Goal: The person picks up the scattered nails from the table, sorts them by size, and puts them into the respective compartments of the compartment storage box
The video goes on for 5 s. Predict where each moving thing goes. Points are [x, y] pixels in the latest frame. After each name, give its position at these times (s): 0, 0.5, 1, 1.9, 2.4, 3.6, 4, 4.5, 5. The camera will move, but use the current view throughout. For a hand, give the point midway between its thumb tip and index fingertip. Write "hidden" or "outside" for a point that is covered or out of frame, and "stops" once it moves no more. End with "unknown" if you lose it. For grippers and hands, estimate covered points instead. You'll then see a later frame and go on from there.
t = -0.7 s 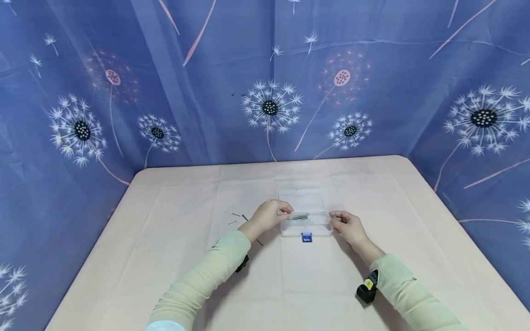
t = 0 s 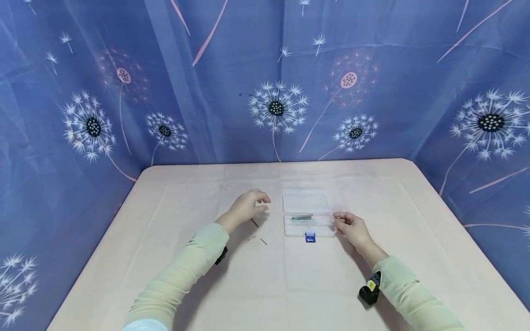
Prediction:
long metal nail: [253, 222] [253, 222] [251, 220] [253, 213] [260, 208] [292, 207] [304, 210] [313, 211] [319, 213]
left hand: [271, 205] [255, 212] [252, 218] [252, 214] [255, 208] [289, 207] [300, 208] [309, 211] [315, 212]

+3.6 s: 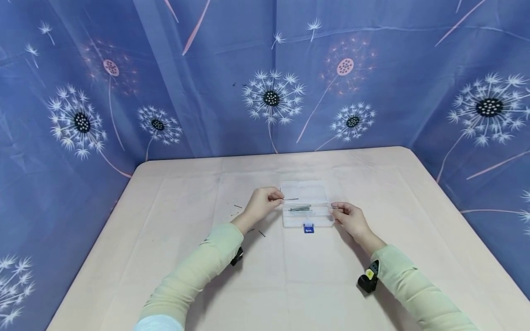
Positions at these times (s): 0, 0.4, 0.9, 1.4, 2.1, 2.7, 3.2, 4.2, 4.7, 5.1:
long metal nail: [290, 200] [302, 202] [311, 203] [316, 205] [312, 210] stops
short metal nail: [262, 234] [262, 234] [262, 234] [262, 234] [262, 234] [262, 234] [262, 234] [261, 234] [263, 231] [266, 224]
left hand: [286, 199] [298, 201] [307, 203] [313, 204] [305, 201] [293, 203] [280, 211] [265, 235] [266, 232] [268, 222]

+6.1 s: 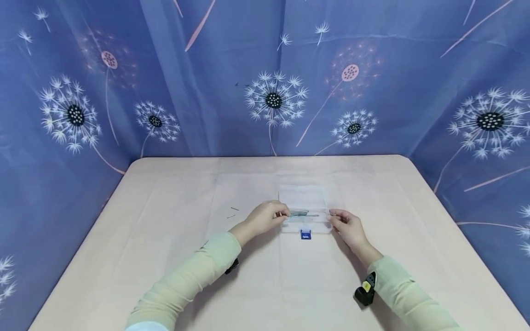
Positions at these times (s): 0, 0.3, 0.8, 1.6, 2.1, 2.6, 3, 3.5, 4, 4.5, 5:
short silver nail: hidden hidden hidden hidden hidden [246, 234] [244, 233] [250, 229] [270, 219] [287, 217] [291, 219]
left hand: [291, 217] [294, 217] [293, 217] [265, 222] [252, 234] [245, 236] [244, 234] [250, 231] [269, 219] [286, 216] [290, 217]

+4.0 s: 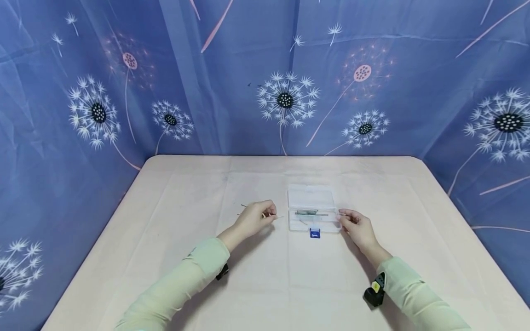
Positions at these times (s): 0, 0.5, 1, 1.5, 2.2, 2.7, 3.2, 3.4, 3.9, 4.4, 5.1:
short silver nail: [279, 217] [297, 216] [300, 217] [295, 222] stops
short dark nail: [244, 206] [244, 206] [244, 206] [244, 206] [244, 206] [244, 205] [245, 205] [244, 204] [242, 204] [245, 203] [257, 199]
left hand: [279, 216] [295, 215] [300, 215] [278, 204] [249, 199] [244, 205] [244, 205] [244, 205] [241, 205] [242, 204] [254, 201]

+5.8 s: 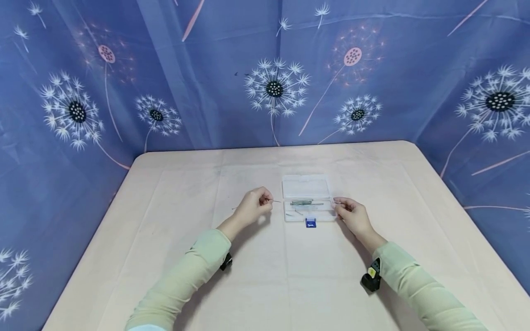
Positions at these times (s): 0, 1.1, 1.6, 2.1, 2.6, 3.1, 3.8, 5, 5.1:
short dark nail: [276, 201] [293, 207] hidden hidden hidden hidden hidden hidden hidden
left hand: [272, 203] [292, 207] [276, 203] [256, 201] [244, 206] [240, 207] stops

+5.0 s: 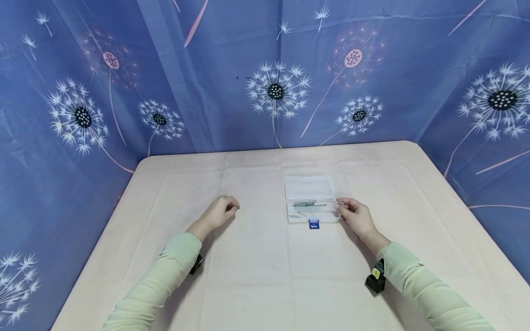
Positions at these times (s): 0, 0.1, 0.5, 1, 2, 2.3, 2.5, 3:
short silver nail: [238, 209] [238, 209] [240, 206] [248, 201] [279, 204] [287, 205] [293, 207] [296, 209]
left hand: [239, 209] [240, 209] [242, 206] [250, 202] [280, 206] [289, 208] [295, 209] [298, 209]

